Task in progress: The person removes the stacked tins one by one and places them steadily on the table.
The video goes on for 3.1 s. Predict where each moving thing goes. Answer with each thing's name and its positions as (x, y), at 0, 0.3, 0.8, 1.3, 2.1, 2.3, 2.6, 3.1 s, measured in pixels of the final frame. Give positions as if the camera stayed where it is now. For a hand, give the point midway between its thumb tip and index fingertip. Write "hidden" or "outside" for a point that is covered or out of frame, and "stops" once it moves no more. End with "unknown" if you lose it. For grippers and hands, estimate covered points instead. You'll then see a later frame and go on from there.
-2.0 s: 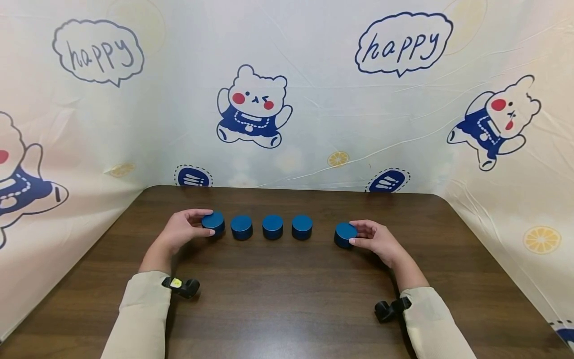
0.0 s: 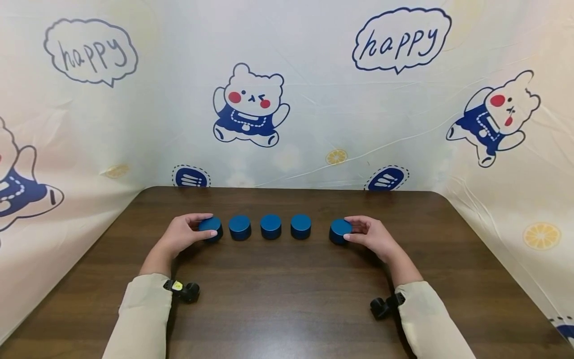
left hand: (205, 224) (205, 224) (205, 224) (205, 224) (202, 218) (200, 214) (196, 215) (191, 222)
right hand: (337, 228) (333, 226) (327, 225) (327, 225) (331, 226) (335, 225) (339, 223) (348, 224)

